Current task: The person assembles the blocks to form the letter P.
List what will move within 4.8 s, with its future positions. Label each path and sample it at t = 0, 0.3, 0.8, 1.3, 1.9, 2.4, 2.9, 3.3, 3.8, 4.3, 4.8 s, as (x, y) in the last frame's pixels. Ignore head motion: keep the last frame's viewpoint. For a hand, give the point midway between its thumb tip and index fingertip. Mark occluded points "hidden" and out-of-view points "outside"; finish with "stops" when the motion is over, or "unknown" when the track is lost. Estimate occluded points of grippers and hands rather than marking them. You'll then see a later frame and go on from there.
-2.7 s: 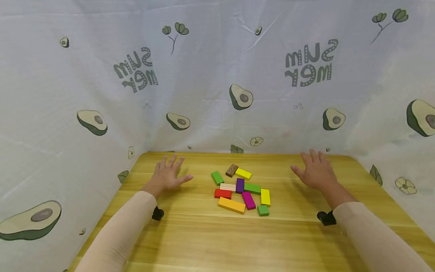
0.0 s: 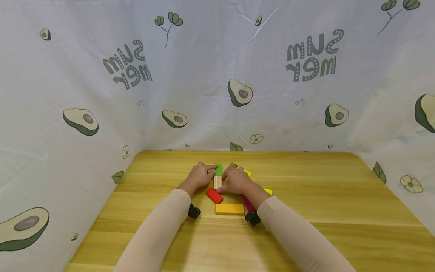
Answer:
right hand: (228, 187) (227, 184) (225, 182) (225, 183) (218, 197) (220, 201) (223, 192) (223, 192) (223, 192) (223, 193) (233, 201)

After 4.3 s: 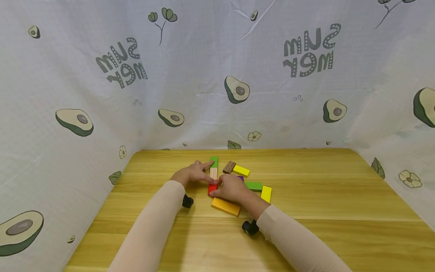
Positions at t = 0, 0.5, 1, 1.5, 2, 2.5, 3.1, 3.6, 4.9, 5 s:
long orange block: (226, 206) (225, 206) (218, 213) (212, 208) (212, 204) stops
purple block: (241, 178) (241, 178) (241, 178) (241, 178) (241, 178) (241, 178) (241, 178) (238, 182) (208, 227) (209, 227)
right hand: (221, 192) (232, 199) (226, 214) (218, 210) (220, 204) (221, 204) (230, 192) (248, 185) (214, 228) (214, 228)

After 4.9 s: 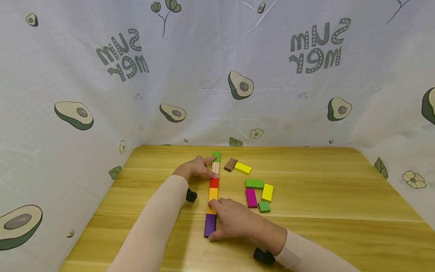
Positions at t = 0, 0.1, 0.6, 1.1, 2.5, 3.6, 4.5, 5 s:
brown wooden block: (231, 164) (231, 164) (231, 164) (231, 165) (226, 151) stops
yellow block: (243, 168) (243, 168) (243, 168) hidden hidden (245, 161) (242, 152) (242, 151)
right hand: (216, 226) (216, 226) (229, 182) (240, 164) (237, 151) (258, 160) (255, 154) (255, 152)

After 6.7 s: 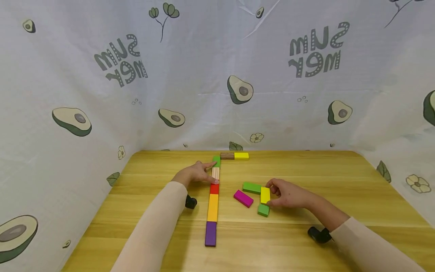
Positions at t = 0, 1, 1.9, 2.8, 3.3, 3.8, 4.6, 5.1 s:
yellow block: (265, 196) (254, 164) stops
small green square block: (263, 210) (263, 210) (263, 210) (263, 210) (263, 211) (237, 181) (224, 180) (223, 179)
right hand: (275, 199) (264, 166) (263, 166) (268, 192) (272, 213) (245, 187) (232, 182) (233, 180)

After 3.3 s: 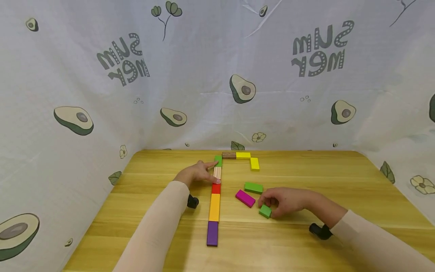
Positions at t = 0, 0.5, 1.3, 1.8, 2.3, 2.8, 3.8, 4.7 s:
small green square block: (265, 212) (239, 181) (225, 180) stops
green rectangular block: (254, 187) (254, 187) (254, 187) (254, 187) (251, 187) (245, 183) (237, 180) (237, 180)
right hand: (274, 214) (247, 187) (234, 182) (235, 180) (262, 186) (260, 187) (251, 183) (255, 201)

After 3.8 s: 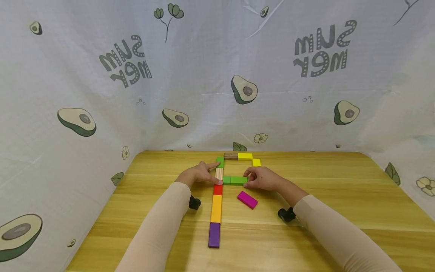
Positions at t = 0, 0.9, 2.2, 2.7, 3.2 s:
magenta block: (247, 199) (248, 200) (259, 179) (255, 177) (255, 177)
right hand: (253, 183) (257, 201) (269, 185) (264, 182) (265, 181)

